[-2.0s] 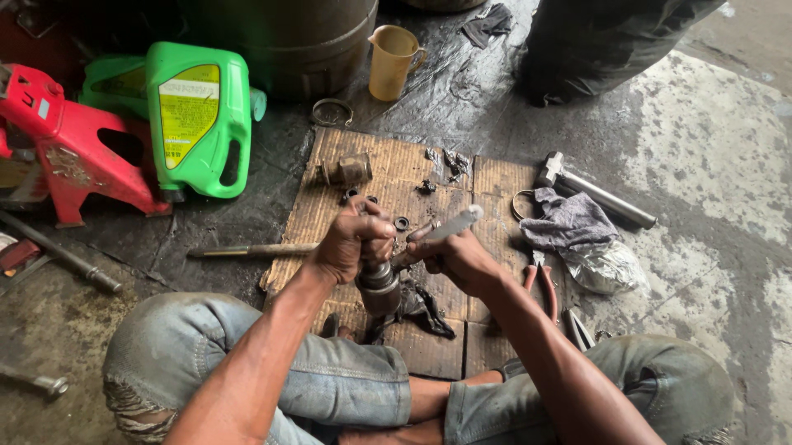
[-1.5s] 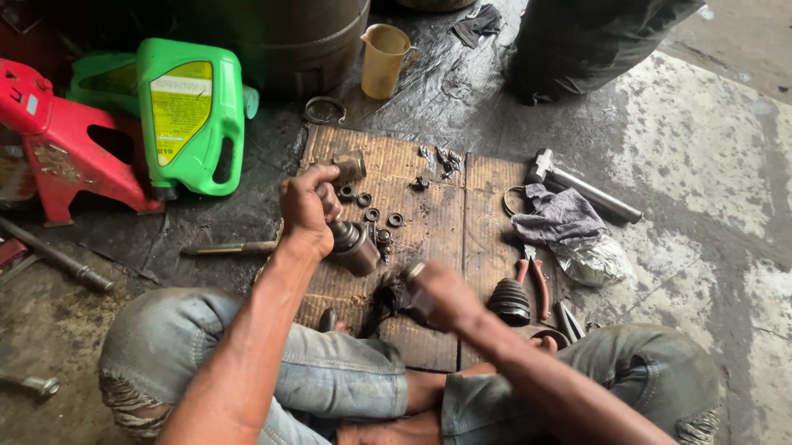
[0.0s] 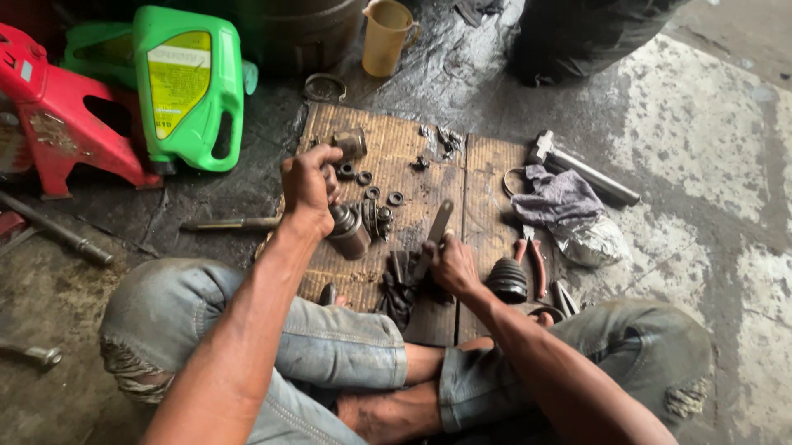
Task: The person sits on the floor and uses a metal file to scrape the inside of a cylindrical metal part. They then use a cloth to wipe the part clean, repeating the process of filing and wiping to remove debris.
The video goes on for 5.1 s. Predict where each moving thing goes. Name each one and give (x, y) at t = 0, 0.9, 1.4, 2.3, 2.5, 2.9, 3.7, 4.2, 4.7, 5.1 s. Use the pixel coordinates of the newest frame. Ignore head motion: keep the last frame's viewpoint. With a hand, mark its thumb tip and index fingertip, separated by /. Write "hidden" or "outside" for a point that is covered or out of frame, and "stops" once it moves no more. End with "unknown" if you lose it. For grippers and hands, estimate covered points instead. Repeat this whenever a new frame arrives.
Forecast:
cylindrical metal joint housing with shaft: (346, 231) (381, 230) (383, 223) (372, 218) (375, 219) (381, 230) (364, 220) (367, 217) (376, 233) (376, 229)
flat metal file: (434, 235) (427, 183) (415, 188) (440, 196) (452, 183) (418, 197) (412, 237) (410, 257) (433, 243) (441, 221)
greasy black rag: (402, 287) (414, 246) (414, 246) (414, 246) (414, 246) (414, 246) (414, 246) (406, 265) (408, 278) (408, 278)
left hand: (334, 152)/(324, 168) (390, 150)/(370, 166) (387, 148)/(371, 166) (371, 147)/(358, 155) (382, 160)/(374, 158) (391, 176)/(379, 167) (370, 152)/(357, 153) (372, 156)/(357, 156) (329, 137)/(311, 172) (328, 138)/(312, 172)
right hand: (428, 245)/(439, 248) (421, 200)/(420, 198) (404, 209)/(403, 208) (439, 217)/(437, 213) (438, 201)/(435, 196) (413, 210)/(407, 209) (457, 226)/(460, 239) (418, 268)/(421, 262) (435, 266)/(437, 256) (438, 241)/(447, 232)

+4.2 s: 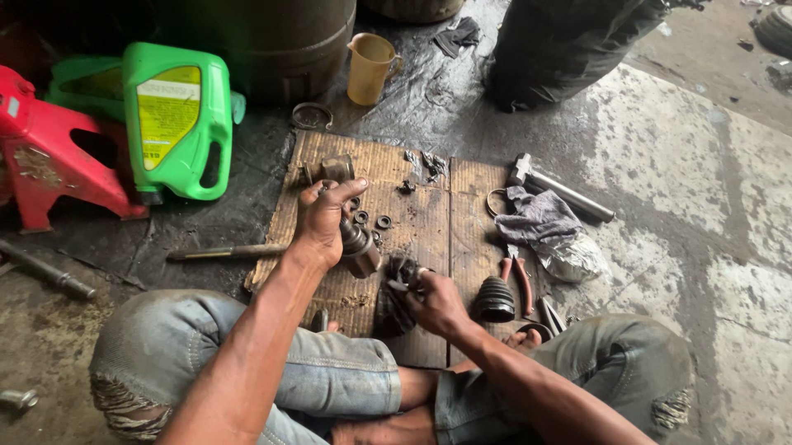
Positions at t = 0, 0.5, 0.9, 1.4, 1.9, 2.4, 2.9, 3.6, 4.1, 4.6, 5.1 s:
cylindrical metal joint housing with shaft: (358, 248) (368, 265) (367, 261) (381, 250) (405, 232) (434, 192) (480, 202) (417, 189) (445, 228) (419, 210) (469, 245)
flat metal file: (401, 284) (424, 269) (431, 247) (452, 247) stops
light purple cloth: (537, 216) (537, 216) (537, 216) (525, 214) (533, 161) (501, 193) (504, 232) (471, 193) (511, 198) (478, 237) (481, 234)
left hand: (362, 190)/(348, 189) (320, 174)/(303, 208) (319, 174)/(303, 206) (323, 163)/(320, 193) (327, 156)/(330, 177) (381, 129)/(373, 164) (446, 128)/(429, 148) (420, 165)/(405, 173) (404, 171)/(385, 183) (389, 170)/(372, 181) (471, 181)/(442, 185)
right hand: (409, 294)/(412, 288) (426, 292)/(428, 282) (429, 267)/(437, 257) (503, 226)/(528, 194) (511, 176)/(503, 169) (463, 223)/(462, 183) (517, 180)/(506, 177) (460, 200)/(473, 201) (493, 175)/(492, 169) (437, 230)/(438, 188) (458, 205)/(458, 198)

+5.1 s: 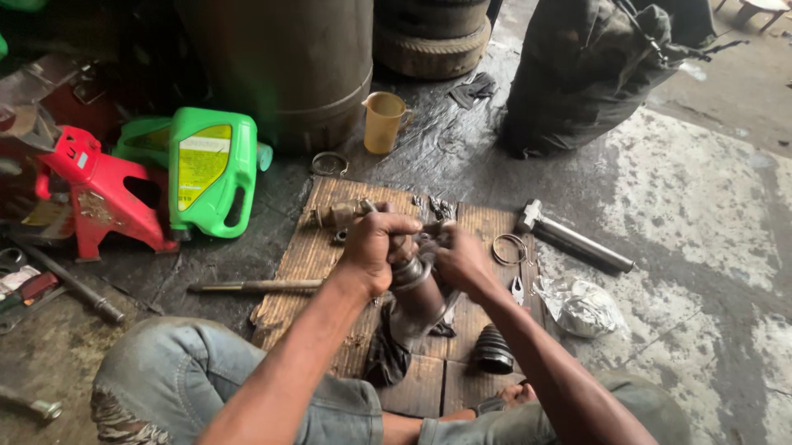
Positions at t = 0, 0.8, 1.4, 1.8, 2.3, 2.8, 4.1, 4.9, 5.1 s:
cylindrical metal joint housing with shaft: (415, 286) (404, 295) (381, 288) (368, 241) (395, 256) (366, 225) (422, 265) (417, 265) (439, 296)
light purple cloth: (433, 274) (442, 228) (468, 213) (415, 255) (411, 278) (397, 244) (437, 283) (425, 280) (454, 295)
left hand: (418, 224)/(389, 228) (429, 208)/(436, 228) (405, 220)/(399, 223) (346, 171)/(339, 197) (396, 216)/(372, 222) (349, 195)/(344, 199) (420, 214)/(397, 218) (413, 217)/(394, 221) (449, 240)/(422, 239)
right hand: (430, 245)/(435, 238) (471, 215)/(450, 211) (485, 196)/(480, 184) (406, 287)/(416, 218) (402, 299)/(390, 262) (388, 291)/(387, 262) (432, 239)/(419, 247) (436, 239)/(423, 250) (418, 252)/(407, 257)

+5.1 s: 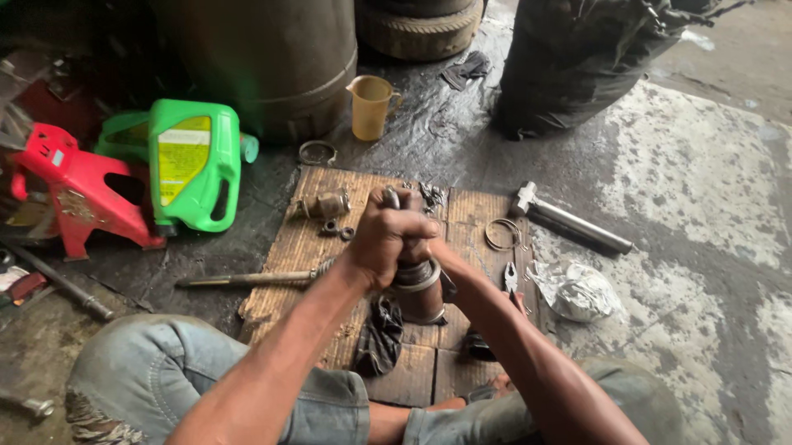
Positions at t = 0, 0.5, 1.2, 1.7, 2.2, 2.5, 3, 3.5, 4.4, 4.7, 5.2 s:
cylindrical metal joint housing with shaft: (418, 287) (414, 217) (414, 226) (423, 224) (403, 234) (395, 248) (371, 213) (384, 217) (378, 237) (371, 251) (380, 253)
light purple cloth: (445, 284) (429, 242) (414, 244) (422, 245) (434, 221) (429, 208) (388, 245) (395, 249) (406, 248) (406, 206) (392, 235)
left hand: (428, 228)/(399, 228) (384, 201)/(425, 219) (353, 200)/(406, 232) (405, 239)/(413, 259) (436, 245)/(433, 250) (419, 261)/(414, 258) (395, 247)/(412, 248) (405, 270)/(414, 262) (391, 269)/(384, 268) (374, 256)/(362, 266) (366, 289)/(365, 283)
right hand: (406, 241)/(397, 247) (440, 189)/(408, 212) (442, 197)/(436, 187) (452, 208)/(444, 195) (435, 204)/(436, 192) (435, 210)/(447, 180) (388, 253)/(394, 226) (424, 243)/(414, 233) (401, 233)/(396, 252) (411, 215)/(409, 229) (398, 236)/(407, 243)

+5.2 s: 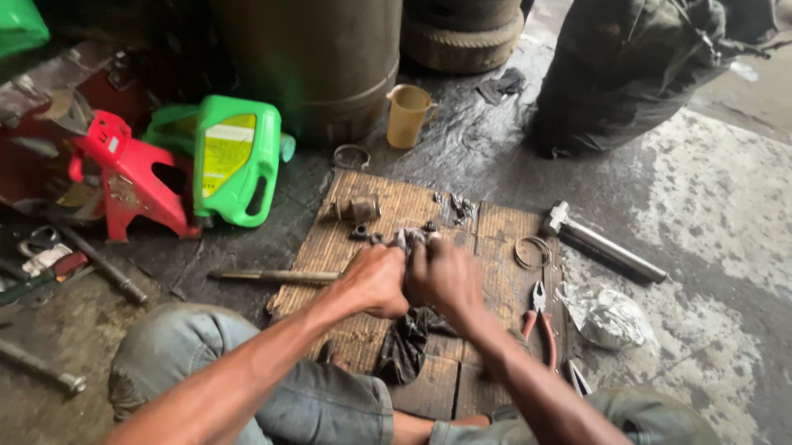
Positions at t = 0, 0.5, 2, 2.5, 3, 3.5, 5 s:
cylindrical metal joint housing with shaft: (403, 262) (379, 268) (384, 287) (376, 282) (384, 249) (440, 210) (343, 254)
light purple cloth: (416, 245) (409, 264) (428, 325) (448, 291) (431, 321) (418, 282) (368, 253)
left hand: (386, 296)/(385, 290) (363, 280)/(377, 251) (377, 281)/(383, 264) (382, 296)/(374, 281) (371, 255)/(364, 206) (389, 272)/(391, 234) (342, 224)/(360, 232)
right hand: (423, 247)/(430, 254) (413, 244)/(409, 251) (388, 311)/(397, 296) (394, 298)/(405, 283) (394, 295)/(404, 274) (414, 238)/(424, 236) (372, 293)/(396, 283)

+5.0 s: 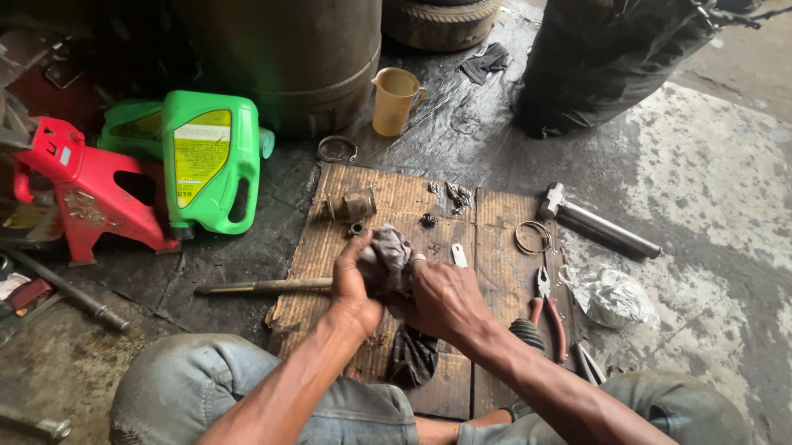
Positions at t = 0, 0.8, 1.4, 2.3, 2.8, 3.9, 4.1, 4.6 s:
cylindrical metal joint housing with shaft: (370, 266) (397, 262) (370, 253) (370, 245) (372, 249) (353, 241) (357, 245) (360, 250)
light purple cloth: (391, 260) (431, 306) (438, 255) (429, 324) (415, 319) (419, 320) (434, 323) (412, 281)
left hand: (367, 233)/(385, 240) (382, 239)/(396, 235) (357, 227)/(370, 227) (359, 225)/(373, 218) (357, 225)/(379, 224) (336, 214)/(353, 212) (331, 216)/(348, 213) (336, 226)/(342, 224)
right hand: (401, 303)/(425, 290) (441, 267)/(440, 238) (419, 293)/(398, 249) (401, 266)/(389, 295) (399, 262)/(388, 287) (407, 279)/(397, 299) (425, 285)/(422, 299) (412, 293)/(423, 275)

